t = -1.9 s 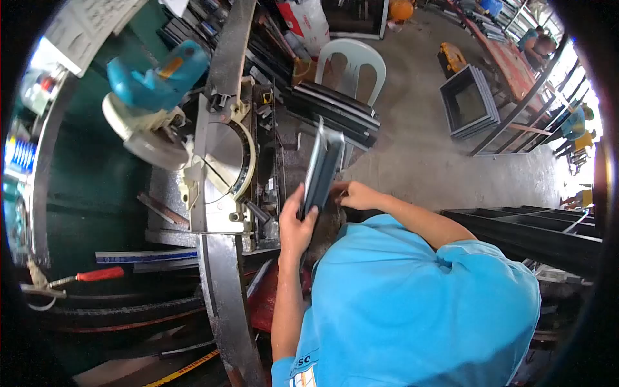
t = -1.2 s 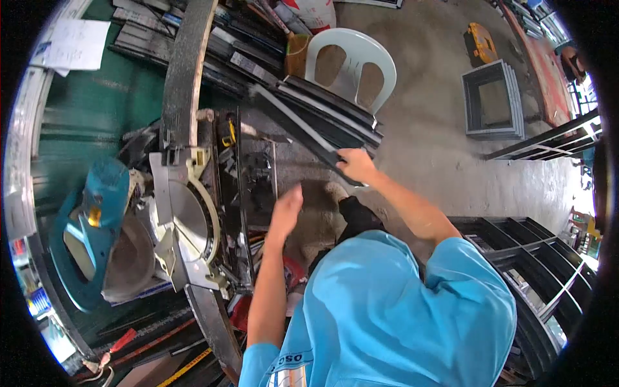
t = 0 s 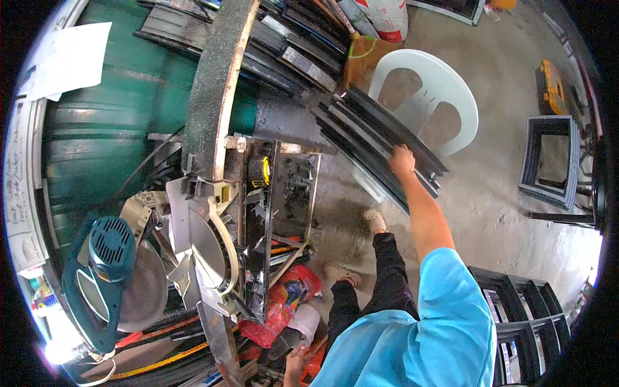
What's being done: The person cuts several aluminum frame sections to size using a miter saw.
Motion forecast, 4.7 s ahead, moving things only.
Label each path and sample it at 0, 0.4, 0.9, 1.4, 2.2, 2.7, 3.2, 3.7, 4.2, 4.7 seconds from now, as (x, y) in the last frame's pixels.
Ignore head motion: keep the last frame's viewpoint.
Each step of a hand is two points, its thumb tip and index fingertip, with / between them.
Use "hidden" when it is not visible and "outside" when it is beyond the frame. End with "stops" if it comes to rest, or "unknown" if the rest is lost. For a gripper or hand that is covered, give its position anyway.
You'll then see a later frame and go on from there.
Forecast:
dark gray aluminum frame section: (379, 150) (386, 176) (302, 351) (214, 341) (208, 331) (210, 327) (208, 321) (211, 318) (205, 312) (202, 305)
brown wooden strip: hidden hidden (220, 377) (220, 377) (226, 374) (220, 374) (195, 338) (198, 330) (193, 326) (191, 317)
left hand: (304, 347)/(305, 344) (298, 327)/(299, 322) (273, 353)/(265, 342) (222, 351)/(215, 346) (228, 375)/(221, 372) (226, 376)/(219, 374) (203, 329)/(198, 322) (204, 322)/(203, 317) (208, 319)/(197, 306) (205, 306)/(193, 291)
right hand: (389, 159)/(394, 150) (402, 184)/(413, 183) (325, 354)/(339, 341) (210, 340)/(217, 328) (217, 328)/(205, 321) (226, 329)/(215, 321) (221, 322)/(211, 311) (218, 320)/(211, 308) (210, 314)/(208, 300) (209, 305)/(202, 291)

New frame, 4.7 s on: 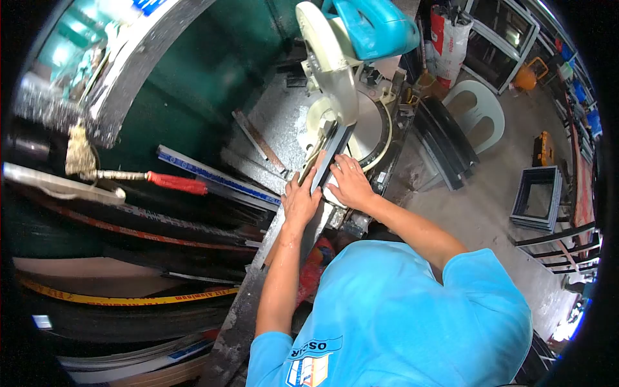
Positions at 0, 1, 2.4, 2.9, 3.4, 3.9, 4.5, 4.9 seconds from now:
dark gray aluminum frame section: (314, 189) (322, 177) (317, 175) (321, 172) (316, 183) (311, 192) (306, 204) (307, 207)
brown wooden strip: (296, 198) (313, 179) (314, 171) (313, 174) (298, 195) (294, 205) (292, 211) (293, 212)
teal and cream miter saw head: (350, 44) (350, 44) (350, 44) (350, 44) (350, 44) (352, 38) (357, 60) (354, 99)
right hand: (329, 187)/(334, 164) (334, 179)/(341, 154) unknown

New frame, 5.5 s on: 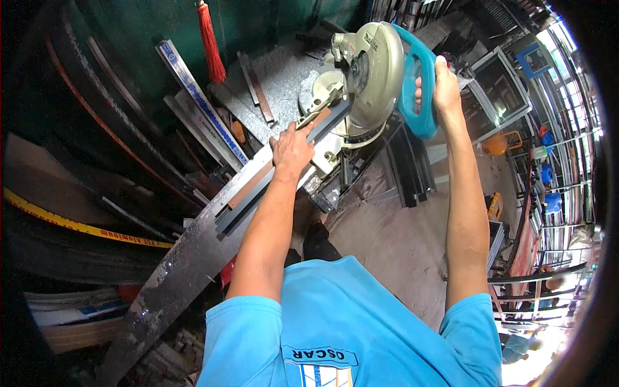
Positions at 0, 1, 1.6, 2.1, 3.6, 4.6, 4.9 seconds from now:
dark gray aluminum frame section: (285, 163) (286, 162) (283, 166) (282, 165) (287, 164) (312, 140) (311, 136)
brown wooden strip: (277, 159) (277, 158) (277, 159) (277, 159) (277, 158) (297, 141) (296, 137)
teal and cream miter saw head: (389, 77) (388, 85) (384, 88) (383, 89) (389, 85) (423, 33) (408, 35)
right hand: (440, 58)/(421, 74) (436, 74)/(416, 86) (430, 91)/(410, 99) (430, 93)/(409, 102) (434, 78)/(415, 86) (477, 48)/(465, 47) (365, 100)/(363, 100)

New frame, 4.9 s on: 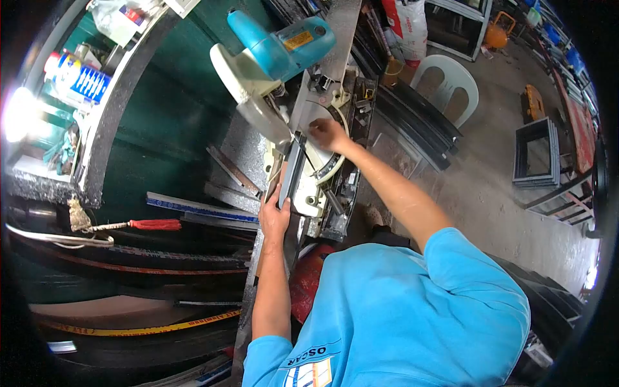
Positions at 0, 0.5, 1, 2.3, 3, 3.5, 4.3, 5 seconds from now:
brown wooden strip: (273, 203) (271, 201) (274, 200) (272, 208) (274, 202) (275, 199) (266, 221) (266, 219)
small aluminum offcut: (302, 138) (316, 129) hidden hidden hidden hidden hidden hidden
right hand: (309, 131)/(310, 128) (317, 120)/(313, 123) (376, 125)/(375, 123) (380, 196)/(379, 195) (384, 208)/(384, 208) (376, 217)/(376, 217) (297, 199)/(298, 175) (294, 200)/(298, 175)

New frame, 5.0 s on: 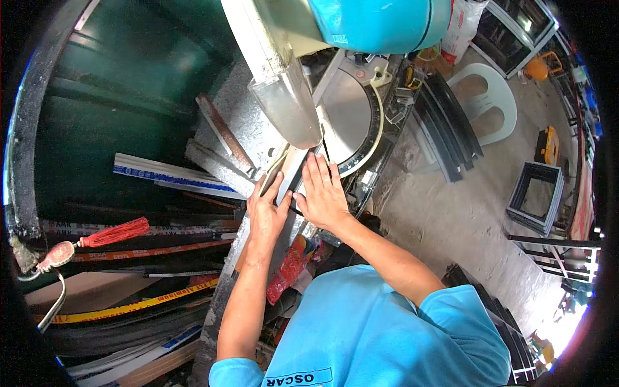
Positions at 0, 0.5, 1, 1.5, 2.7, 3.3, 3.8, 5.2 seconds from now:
dark gray aluminum frame section: (282, 196) (283, 196) (270, 216) (273, 222) (272, 221) (272, 220) (271, 222) (245, 312)
brown wooden strip: (258, 215) (261, 215) (258, 222) (263, 218) (262, 218) (262, 217) (261, 218) (232, 326)
teal and cream miter saw head: (319, 34) (319, 34) (328, 13) (319, 68) (313, 132) (309, 144) (311, 151) (305, 94)
left hand: (290, 194)/(281, 173) (288, 194)/(279, 172) (287, 196)/(278, 173) (286, 197)/(278, 175) (286, 197)/(279, 175) (286, 197)/(279, 174) (285, 199)/(279, 176) (244, 327)/(232, 322)
right hand: (297, 196)/(307, 165) (329, 177)/(333, 153) outside outside/(337, 0) (383, 62)/(370, 85) (388, 87)/(370, 111) (391, 145)/(372, 143) (278, 333)/(271, 308)

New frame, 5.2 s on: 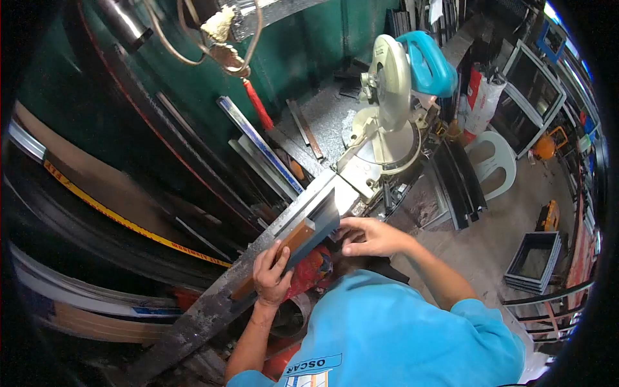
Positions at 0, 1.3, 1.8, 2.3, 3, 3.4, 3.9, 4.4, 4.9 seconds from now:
dark gray aluminum frame section: (302, 242) (341, 262) (324, 277) (323, 281) (319, 292) (318, 299) (318, 304) (319, 300) (320, 299)
brown wooden strip: (278, 258) (314, 260) hidden hidden hidden hidden hidden hidden hidden
left hand: (285, 268)/(288, 245) (312, 289)/(312, 265) (312, 296)/(309, 281) (312, 300)/(318, 291) (304, 300)/(321, 294) (305, 300)/(323, 297) (309, 302)/(321, 301) (309, 299)/(323, 297) (311, 294)/(323, 293)
right hand: (344, 246)/(337, 230) (384, 209)/(380, 214) (372, 224)/(363, 218) (361, 215)/(358, 220) (340, 233)/(341, 228) (332, 248)/(334, 240) (342, 258)/(345, 253) (342, 225)/(347, 229) (349, 237)/(351, 227)

